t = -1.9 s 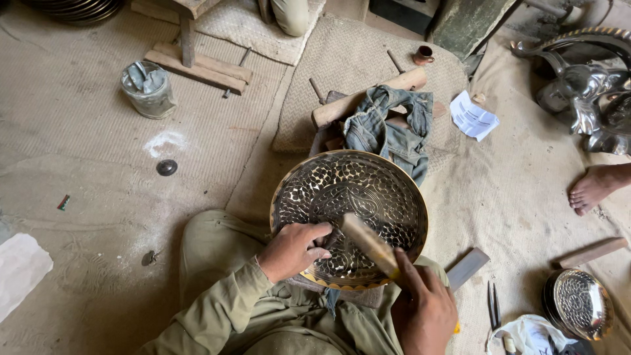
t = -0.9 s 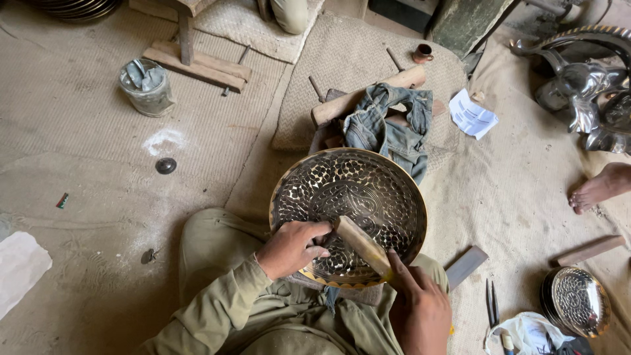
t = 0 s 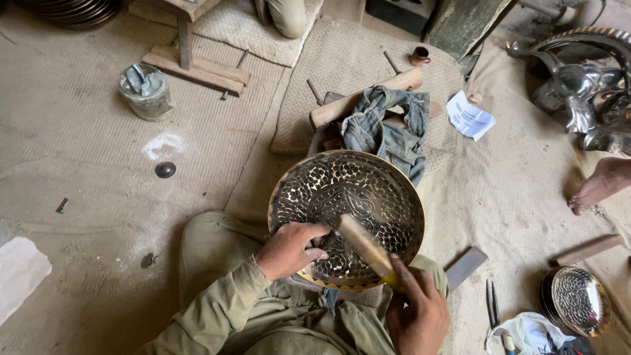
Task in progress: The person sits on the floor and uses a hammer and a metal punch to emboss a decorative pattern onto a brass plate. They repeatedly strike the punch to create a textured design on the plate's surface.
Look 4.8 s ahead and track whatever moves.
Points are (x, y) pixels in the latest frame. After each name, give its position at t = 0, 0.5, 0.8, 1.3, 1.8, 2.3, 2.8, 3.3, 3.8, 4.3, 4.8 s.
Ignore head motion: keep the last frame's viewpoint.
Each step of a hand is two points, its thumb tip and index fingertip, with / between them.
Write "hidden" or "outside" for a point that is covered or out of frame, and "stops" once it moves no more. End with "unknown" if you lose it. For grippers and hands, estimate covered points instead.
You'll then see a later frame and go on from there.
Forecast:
wooden stick hammer with yellow handle: (381, 263) (407, 272) (422, 263) (436, 305) (416, 276) (379, 267) (392, 262) (375, 258) (379, 256) (386, 259) (396, 257)
small metal punch: (328, 238) (261, 208) (268, 210) (295, 256) (342, 235) (339, 241) (346, 238) (342, 240) (341, 237) (345, 237) (348, 235)
left hand: (327, 257)/(328, 232) (267, 222)/(261, 208) (272, 217)/(269, 205) (310, 256)/(306, 248) (344, 248)/(342, 230) (346, 251)/(346, 237) (345, 251)/(343, 236) (346, 249)/(349, 238) (346, 251)/(345, 235) stops
right hand: (396, 284)/(395, 256) (380, 285)/(394, 275) (389, 273)/(397, 265) (407, 293)/(418, 286) (398, 312)/(408, 297) (385, 308)/(403, 284) (389, 299)/(407, 280) (387, 300)/(405, 283) (385, 300)/(402, 282) (388, 299)/(407, 286) (389, 296)/(409, 282)

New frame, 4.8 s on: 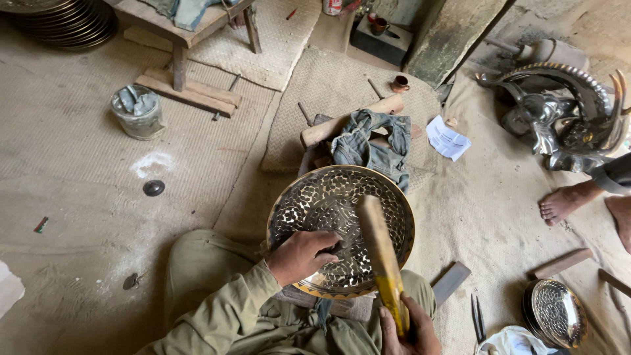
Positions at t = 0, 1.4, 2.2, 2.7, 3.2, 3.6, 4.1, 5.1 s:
wooden stick hammer with yellow handle: (385, 266) (371, 265) (367, 265) (367, 265) (370, 264) (369, 263) (376, 260) (368, 261)
right hand: (380, 304)/(399, 290) (371, 307)/(388, 291) (377, 309)/(384, 288) (375, 307)/(394, 286) (373, 307)/(393, 286) (373, 305)/(392, 284) (379, 301)/(398, 282) (374, 303)/(392, 282)

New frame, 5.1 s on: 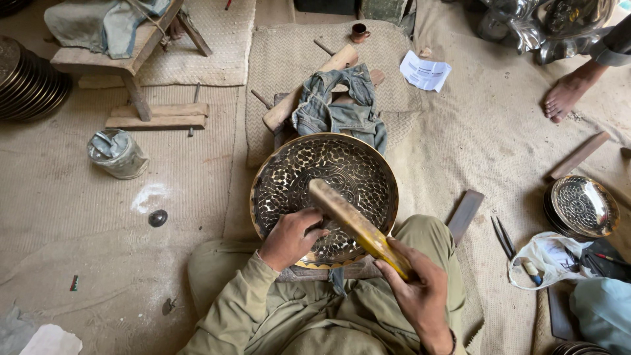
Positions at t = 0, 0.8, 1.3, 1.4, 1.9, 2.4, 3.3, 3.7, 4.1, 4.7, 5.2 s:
wooden stick hammer with yellow handle: (361, 229) (363, 229) (370, 232) (373, 236) (417, 307) (402, 307) (425, 317) (451, 309) (435, 259) (386, 218) (364, 216)
small metal punch: (324, 223) (324, 220) (325, 216) (326, 220) (224, 233) (240, 231) (223, 247) (255, 256) (282, 258) (327, 237) (327, 234)
left hand: (328, 233)/(325, 220) (327, 231)/(325, 216) (330, 226)/(327, 215) (333, 229)/(331, 215) (234, 229)/(228, 227) (245, 232)/(242, 226) (237, 245)/(230, 240) (271, 256)/(264, 247) (293, 256)/(287, 251) (341, 254)/(326, 231) (339, 250)/(327, 235)
right hand: (378, 266)/(390, 241) (380, 265)/(393, 241) (387, 266)/(401, 243) (390, 267)/(404, 244) (381, 289)/(388, 287) (374, 293)/(380, 290) (375, 299)/(382, 296) (380, 299)/(387, 291) (402, 288)/(413, 263) (399, 244)/(399, 209) (397, 231)/(371, 210)

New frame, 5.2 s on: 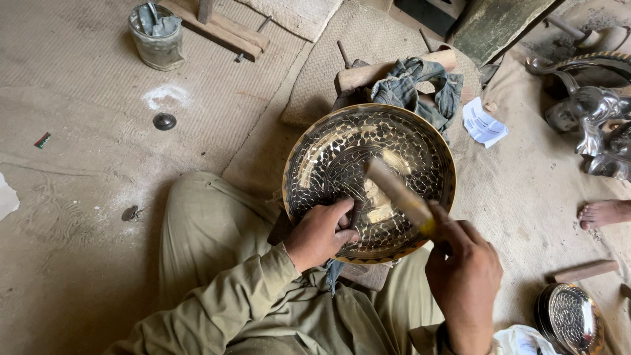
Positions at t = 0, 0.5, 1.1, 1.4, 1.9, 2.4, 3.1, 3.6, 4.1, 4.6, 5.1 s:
wooden stick hammer with yellow handle: (416, 211) (423, 227) (420, 227) (433, 201) (418, 227) (422, 230) (433, 223) (420, 206) (412, 227) (417, 222) (425, 201)
right hand: (444, 241)/(430, 207) (447, 244)/(431, 207) (442, 241)/(425, 210) (446, 236)/(437, 203) (447, 243)/(436, 208) (451, 246)/(436, 214) (444, 263)/(449, 224) (438, 242)/(429, 203) (437, 234)/(422, 203) (439, 235)/(423, 205) (446, 236)/(431, 205)

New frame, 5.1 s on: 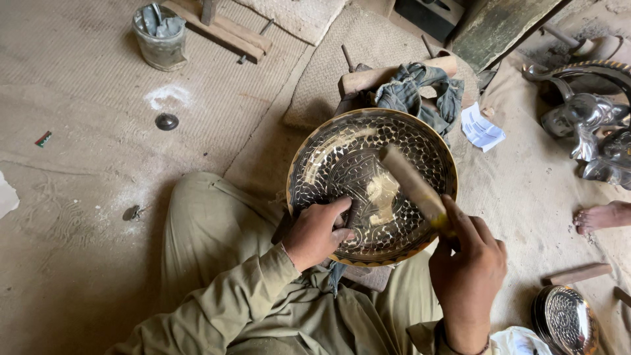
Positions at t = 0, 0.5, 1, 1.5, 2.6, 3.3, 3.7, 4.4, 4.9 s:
wooden stick hammer with yellow handle: (428, 202) (424, 222) (421, 230) (426, 216) (420, 227) (421, 223) (426, 226) (430, 221) (415, 235)
right hand: (448, 237)/(434, 206) (448, 234)/(439, 206) (443, 242)/(427, 209) (447, 235)/(438, 203) (448, 248)/(434, 213) (446, 254)/(434, 214) (449, 260)/(441, 217) (444, 248)/(441, 206) (446, 253)/(438, 214)

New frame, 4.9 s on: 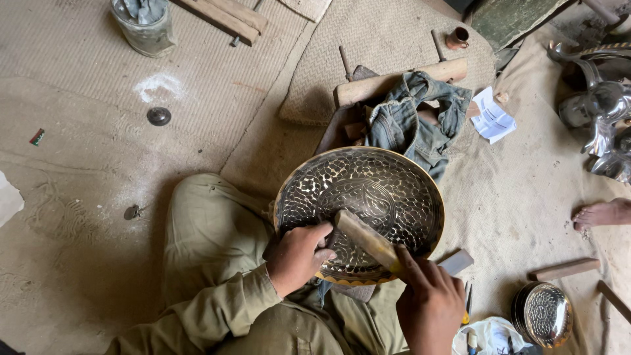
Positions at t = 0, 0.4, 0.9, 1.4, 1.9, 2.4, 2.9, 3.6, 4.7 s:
wooden stick hammer with yellow handle: (389, 259) (415, 247) (391, 259) (388, 258) (398, 255) (396, 259) (390, 266) (397, 255) (392, 238)
left hand: (336, 255)/(330, 240) (337, 253)/(336, 230) (337, 255)/(332, 238) (336, 254)/(332, 239) (336, 255)/(332, 240) (335, 255)/(336, 232) (333, 254)/(336, 234) (330, 249)/(324, 227) (329, 252)/(329, 223)
right hand: (416, 277)/(412, 245) (415, 275)/(422, 244) (419, 275)/(417, 244) (414, 278)/(405, 249) (416, 282)/(413, 248) (418, 287)/(417, 253) (413, 296)/(409, 259) (415, 282)/(420, 243) (415, 274)/(412, 238)

